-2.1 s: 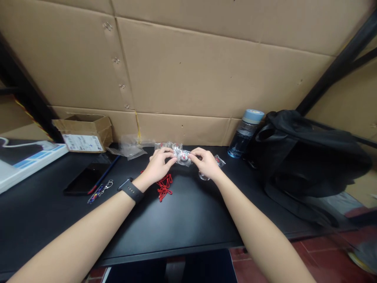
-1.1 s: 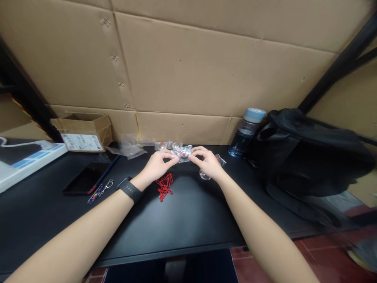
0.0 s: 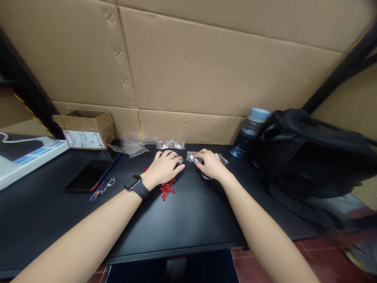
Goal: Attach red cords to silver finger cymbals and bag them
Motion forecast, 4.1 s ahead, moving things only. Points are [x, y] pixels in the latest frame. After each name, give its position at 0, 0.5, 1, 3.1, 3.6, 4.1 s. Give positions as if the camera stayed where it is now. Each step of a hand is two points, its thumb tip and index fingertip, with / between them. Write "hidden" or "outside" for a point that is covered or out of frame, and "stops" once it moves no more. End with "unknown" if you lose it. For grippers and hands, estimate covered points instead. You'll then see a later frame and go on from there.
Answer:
bagged silver finger cymbal: [193, 157] [190, 154] [196, 151] [192, 146] stops
right hand: [196, 161]/[194, 158] [189, 162]/[187, 154] [195, 157]/[195, 152] [187, 159]/[190, 151] [187, 161]/[189, 154] [187, 161]/[188, 154]

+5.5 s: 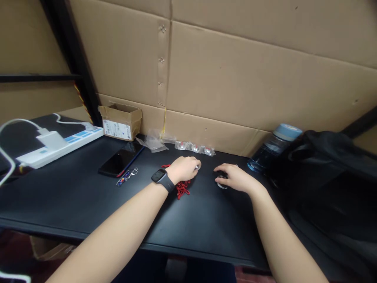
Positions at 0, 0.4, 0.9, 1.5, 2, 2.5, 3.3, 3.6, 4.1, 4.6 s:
silver finger cymbal: [221, 180] [222, 180] [219, 174] [213, 175] [209, 168] [209, 169] [209, 168] [211, 168] [209, 166] [209, 165]
red cord loop: hidden hidden [188, 174] [186, 173] [202, 161] [203, 166] [202, 164] [206, 165] [205, 157] [206, 158]
left hand: [197, 169]/[199, 168] [185, 186]/[186, 178] [183, 177]/[190, 176] [183, 172]/[183, 174] [200, 162]/[205, 159] [203, 166]/[206, 167] [204, 166]/[205, 166] [208, 166]/[208, 165] [205, 157]/[211, 155] [206, 160]/[207, 159]
right hand: [216, 178]/[212, 170] [220, 187]/[216, 176] [217, 181]/[214, 174] [211, 182]/[208, 174] [206, 176]/[204, 164] [205, 176]/[203, 166] [206, 174]/[204, 165] [205, 175]/[204, 165] [207, 173]/[205, 163] [207, 171]/[206, 160]

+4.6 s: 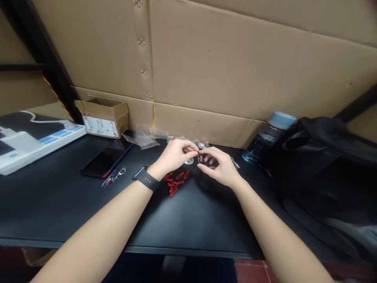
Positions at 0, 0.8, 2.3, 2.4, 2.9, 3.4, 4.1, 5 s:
silver finger cymbal: [202, 159] [202, 158] [201, 155] [200, 154] [200, 156] [199, 157] [193, 163] [194, 166]
red cord loop: [199, 153] [198, 155] [201, 151] [201, 151] [201, 151] [200, 151] [198, 161] [196, 162]
left hand: [198, 154]/[200, 153] [197, 157]/[199, 158] [200, 153]/[202, 153] [200, 153]/[201, 154] [200, 153]/[201, 153] [197, 153]/[201, 151] [198, 163]/[199, 163] [197, 163]/[197, 167]
right hand: [200, 165]/[198, 154] [200, 164]/[199, 154] [200, 160]/[203, 151] [199, 160]/[203, 152] [205, 153]/[201, 154] [203, 159]/[202, 162] [206, 159]/[204, 157] [219, 176]/[208, 168]

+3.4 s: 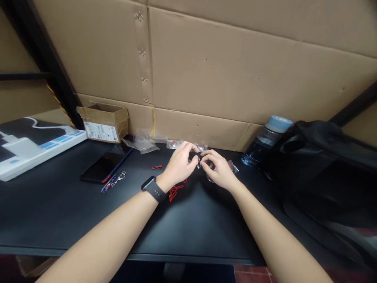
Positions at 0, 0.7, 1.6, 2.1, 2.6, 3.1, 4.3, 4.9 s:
bagged silver finger cymbal: [234, 167] [234, 167] [234, 167] [234, 167] [234, 167] [234, 167] [223, 164] [217, 169]
silver finger cymbal: [198, 161] [192, 167] [193, 170] [194, 172] [195, 173] [195, 173] [194, 172] [186, 163]
red cord loop: [199, 156] [198, 165] [196, 166] [196, 169] [197, 170] [197, 168] [197, 168] [187, 159]
left hand: [196, 157]/[200, 155] [198, 167]/[199, 167] [197, 167]/[197, 171] [198, 168]/[198, 170] [198, 169]/[199, 171] [198, 168]/[198, 170] [197, 168]/[197, 170] [189, 158]/[189, 159]
right hand: [202, 163]/[201, 166] [205, 163]/[203, 161] [218, 180]/[208, 172] [214, 179]/[211, 175] [222, 183]/[228, 182] [234, 157]/[233, 148] [222, 167]/[218, 162] [216, 168]/[214, 159]

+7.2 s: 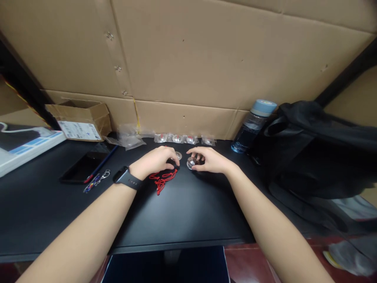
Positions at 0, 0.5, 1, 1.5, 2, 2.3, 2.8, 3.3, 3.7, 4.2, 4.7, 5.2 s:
silver finger cymbal: [192, 163] [192, 163] [191, 162] [191, 162] [191, 163] [191, 163] [189, 163] [190, 152] [188, 152] [182, 178] [182, 178] [175, 178]
red cord loop: [176, 171] [182, 174] [182, 173] [182, 172] [178, 173] [179, 175] [182, 168] [185, 154] [185, 153] [183, 154] [178, 150] [178, 151]
left hand: [173, 167]/[180, 167] [178, 170]/[181, 172] [182, 172]/[182, 174] [180, 171]/[179, 173] [178, 170]/[182, 175] [178, 171]/[181, 174] [179, 164]/[180, 167] [186, 155]/[187, 154] [187, 156]/[188, 154] [184, 156]/[187, 156] [176, 152]/[181, 153] [176, 152]/[182, 155]
right hand: [193, 168]/[186, 155] [194, 168]/[187, 155] [193, 166]/[188, 155] [194, 167]/[188, 156] [194, 167]/[188, 157] [194, 168]/[188, 158] [192, 167]/[188, 158] [190, 159]/[189, 148] [189, 160]/[188, 149] [191, 171]/[186, 158] [209, 201]/[199, 187] [189, 198]/[191, 187]

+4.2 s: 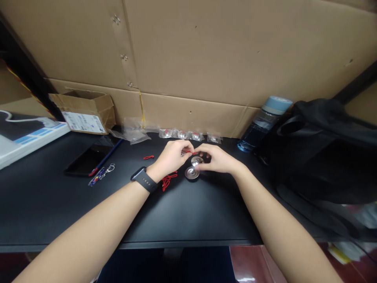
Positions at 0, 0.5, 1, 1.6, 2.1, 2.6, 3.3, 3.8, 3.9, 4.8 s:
silver finger cymbal: [192, 173] [192, 173] [184, 177] [190, 159] [196, 148] [192, 144] [188, 145] [188, 145] [188, 145] [192, 144]
red cord loop: [190, 151] [184, 147] [185, 148] [187, 146] [193, 154] hidden hidden hidden hidden [195, 144]
left hand: [190, 153]/[194, 153] [182, 148]/[188, 150] [182, 149]/[189, 152] [185, 147]/[193, 146] [202, 154]/[199, 145] [198, 147]/[190, 138] [200, 150]/[196, 143] [202, 148]/[201, 146] [202, 149]/[201, 146] [197, 143]/[197, 144]
right hand: [197, 169]/[192, 156] [214, 200]/[205, 185] [194, 196]/[197, 185] [195, 157]/[193, 160] [203, 145]/[205, 141] [200, 146]/[202, 141] [198, 150]/[199, 140] [196, 149]/[196, 142] [195, 149]/[196, 142] [193, 147]/[193, 140]

